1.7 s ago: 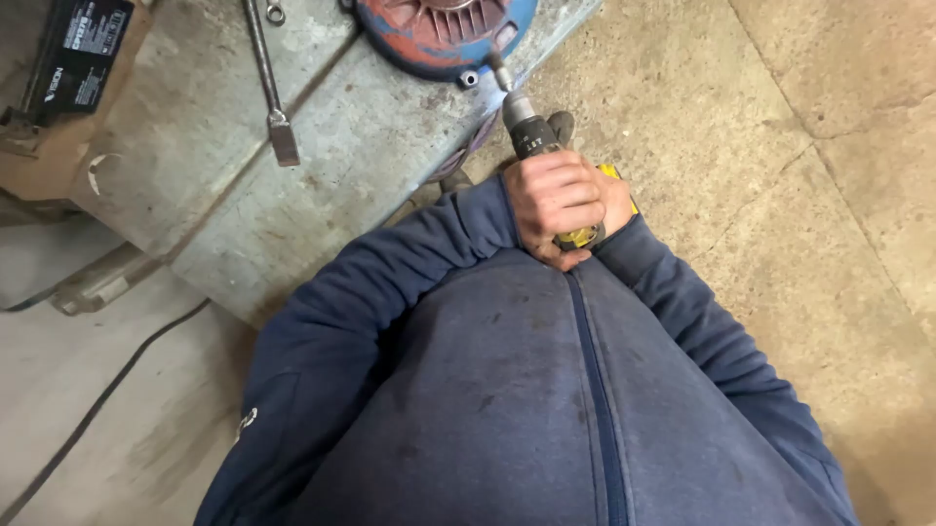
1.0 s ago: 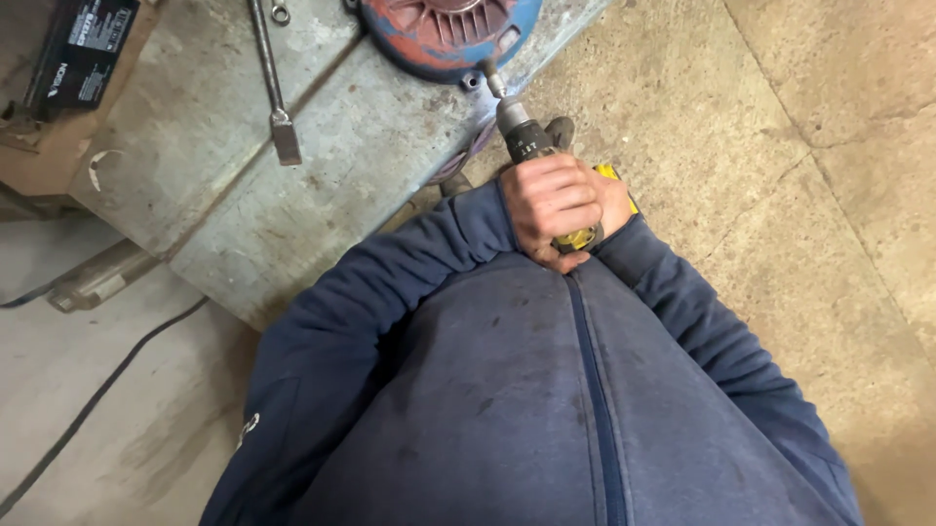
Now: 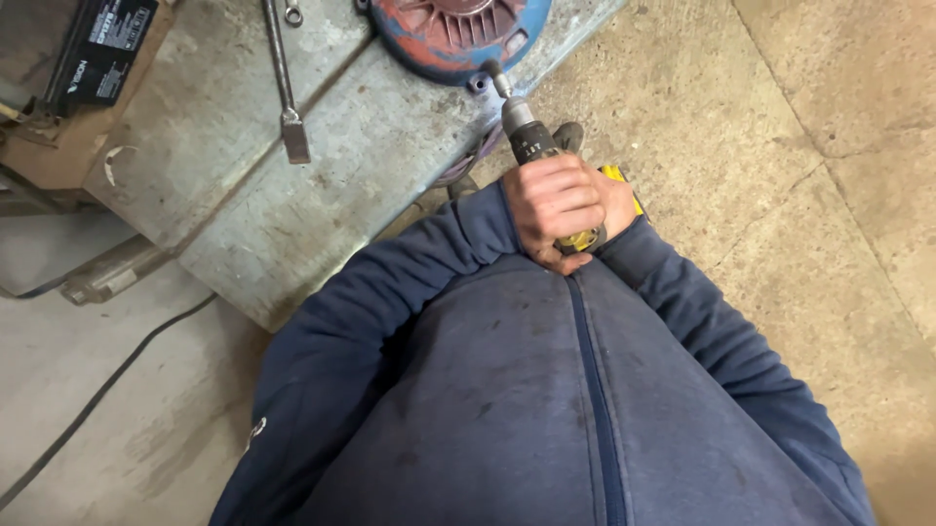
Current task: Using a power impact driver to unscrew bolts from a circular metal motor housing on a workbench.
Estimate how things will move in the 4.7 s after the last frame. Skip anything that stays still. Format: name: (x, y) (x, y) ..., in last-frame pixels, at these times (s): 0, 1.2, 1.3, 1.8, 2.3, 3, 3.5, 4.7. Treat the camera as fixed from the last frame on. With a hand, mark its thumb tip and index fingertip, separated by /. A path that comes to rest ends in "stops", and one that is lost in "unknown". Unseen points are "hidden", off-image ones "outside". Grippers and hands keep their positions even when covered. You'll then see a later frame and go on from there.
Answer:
yellow and black cordless drill: (550, 171) (610, 188) (631, 197) (611, 225) (618, 166) (583, 169) (564, 179) (564, 172)
round blue and red motor housing: (459, 25) (453, 11) (452, 21) (464, 38) (463, 37) (415, 84) stops
left hand: (588, 260)/(590, 214) (429, 121)/(440, 11) (394, 108)/outside (422, 119)/(436, 21) (495, 97)/(429, 23) (562, 102)/(569, 103) (545, 117)/(537, 110) (542, 114)/(544, 102)
right hand: (558, 208)/(561, 179) (609, 200)/(612, 179) (611, 215)/(635, 197) (614, 232)/(607, 206) (618, 200)/(609, 150) (587, 195)/(588, 112) (574, 178)/(563, 123) (571, 175)/(555, 133)

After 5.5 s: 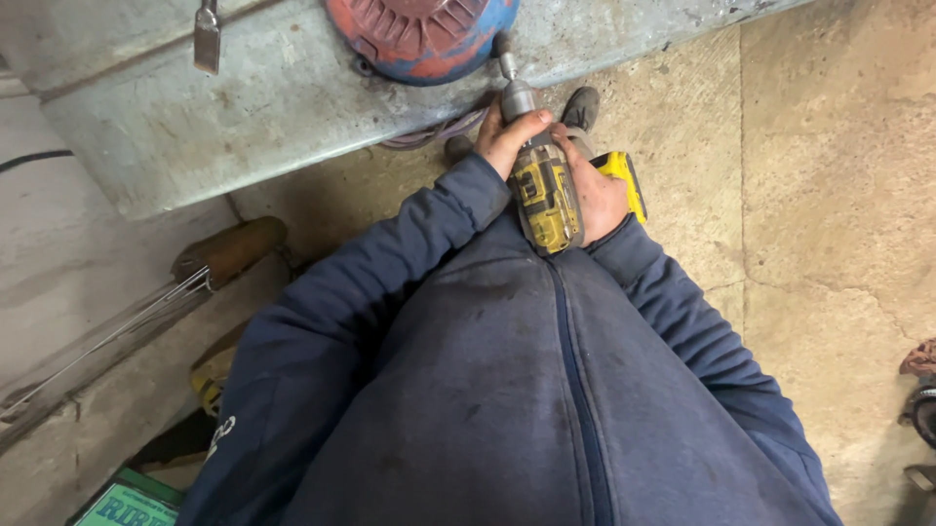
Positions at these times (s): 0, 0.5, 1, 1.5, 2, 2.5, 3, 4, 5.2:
left hand: (543, 116)/(538, 101) (537, 117)/(534, 111) (535, 125)/(533, 117) (528, 127)/(526, 122) (534, 121)/(528, 106) (533, 121)/(522, 102) (530, 119)/(522, 105) (531, 115)/(519, 91) (542, 112)/(533, 94)
right hand: (543, 195)/(552, 135) (546, 199)/(559, 138) (541, 213)/(551, 148) (536, 213)/(545, 147) (542, 197)/(542, 147) (539, 204)/(544, 147) (538, 206)/(553, 140) (542, 199)/(552, 134) (544, 196)/(556, 137)

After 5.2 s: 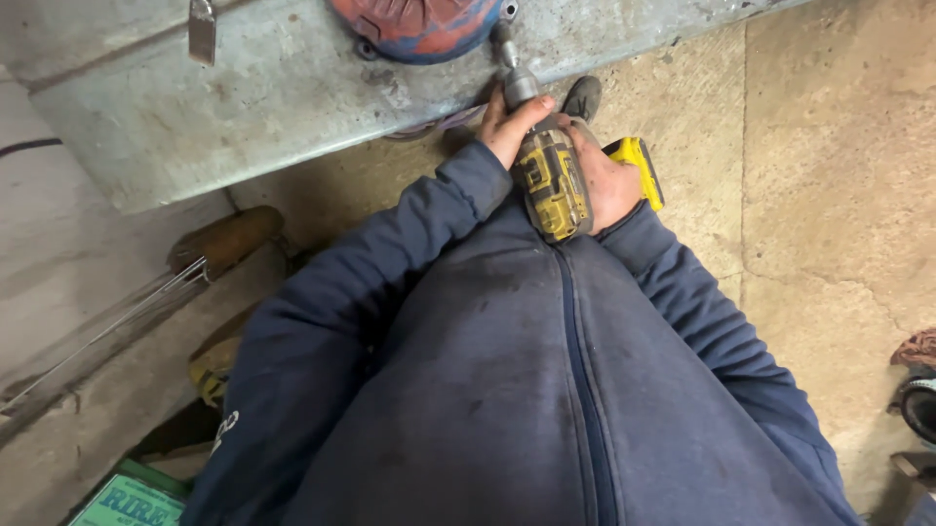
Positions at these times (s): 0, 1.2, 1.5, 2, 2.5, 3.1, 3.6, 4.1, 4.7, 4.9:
right hand: (547, 188)/(560, 127) (552, 187)/(572, 122) (552, 187)/(571, 121) (554, 194)/(572, 123) (554, 190)/(574, 119) (552, 194)/(576, 122) (545, 191)/(575, 120) (547, 193)/(575, 118) (566, 183)/(540, 148) (548, 191)/(558, 128)

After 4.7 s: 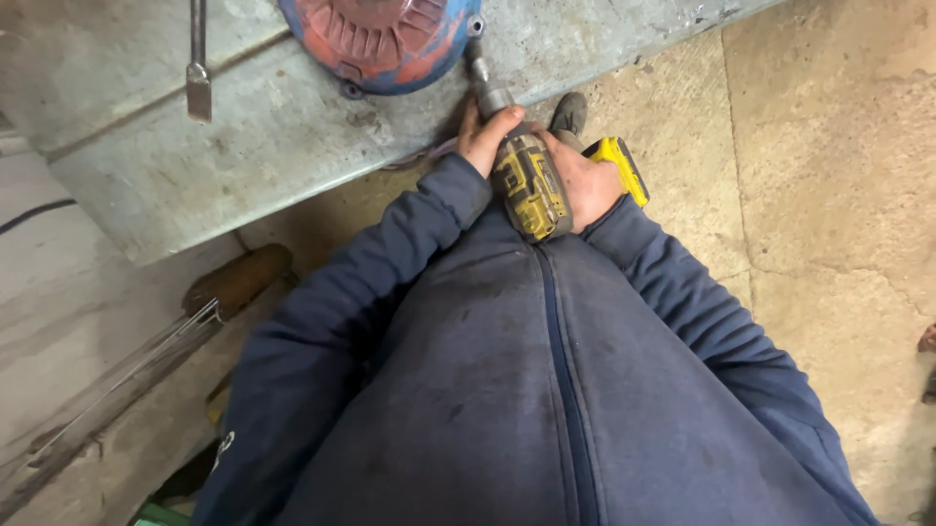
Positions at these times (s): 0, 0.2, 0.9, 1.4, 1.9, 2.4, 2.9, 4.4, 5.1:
left hand: (515, 111)/(510, 94) (513, 107)/(505, 89) (519, 105)/(510, 94) (520, 108)/(510, 94) (514, 108)/(504, 90) (517, 105)/(508, 95) (504, 108)/(496, 100) (496, 106)/(500, 100) (509, 103)/(511, 99)
right hand: (544, 180)/(516, 149) (529, 191)/(530, 127) (529, 188)/(527, 126) (539, 178)/(521, 139) (533, 180)/(527, 126) (546, 161)/(520, 133) (529, 178)/(506, 132) (528, 164)/(506, 128) (529, 170)/(511, 126)

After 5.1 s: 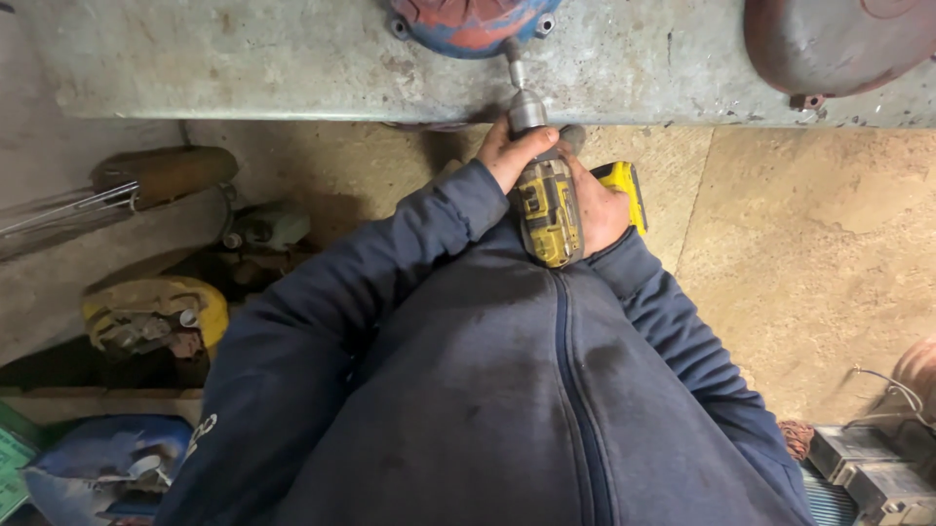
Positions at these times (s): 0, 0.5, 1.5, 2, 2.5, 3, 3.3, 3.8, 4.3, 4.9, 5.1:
right hand: (546, 201)/(543, 153) (542, 203)/(541, 161) (546, 194)/(546, 153) (548, 194)/(547, 150) (548, 192)/(541, 153) (562, 184)/(536, 154) (548, 192)/(545, 152) (539, 199)/(549, 148) (528, 195)/(547, 151) (548, 180)/(544, 146) (543, 189)/(545, 144)

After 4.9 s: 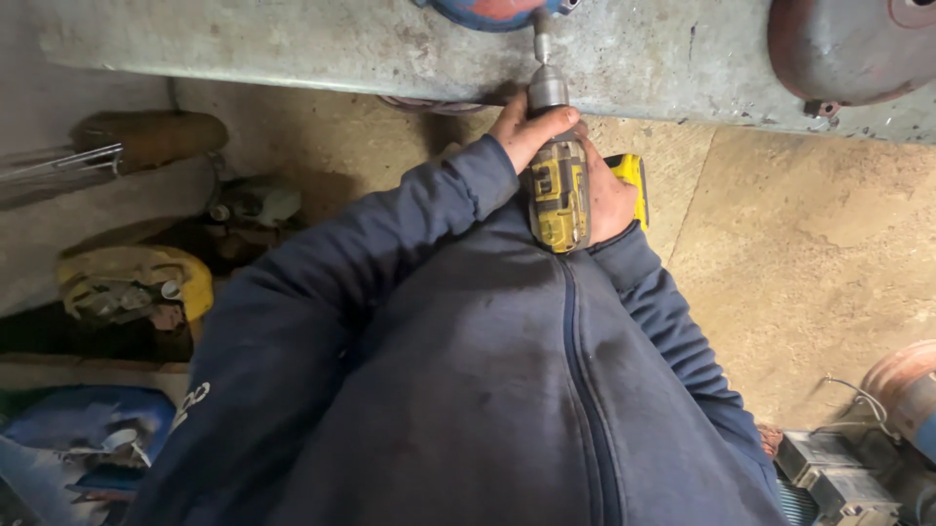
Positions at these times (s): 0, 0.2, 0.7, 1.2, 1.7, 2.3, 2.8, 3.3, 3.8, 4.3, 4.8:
yellow and black cordless drill: (557, 177) (555, 180) (552, 176) (543, 175) (548, 188) (544, 190) (553, 186) (548, 189) stops
left hand: (571, 112)/(568, 106) (567, 116)/(567, 111) (563, 112)/(560, 105) (554, 113)/(555, 111) (545, 117)/(542, 113) (548, 118)/(544, 112) (559, 115)/(552, 110) (555, 121)/(549, 112) (546, 122)/(541, 116) stops
right hand: (565, 172)/(563, 136) (558, 180)/(565, 134) (557, 174)/(557, 135) (543, 184)/(564, 132) (567, 198)/(587, 140) (564, 203)/(588, 148) (570, 201)/(598, 146) (572, 203)/(594, 147) (566, 205)/(585, 149) (565, 206)/(585, 148) (563, 202)/(591, 144)

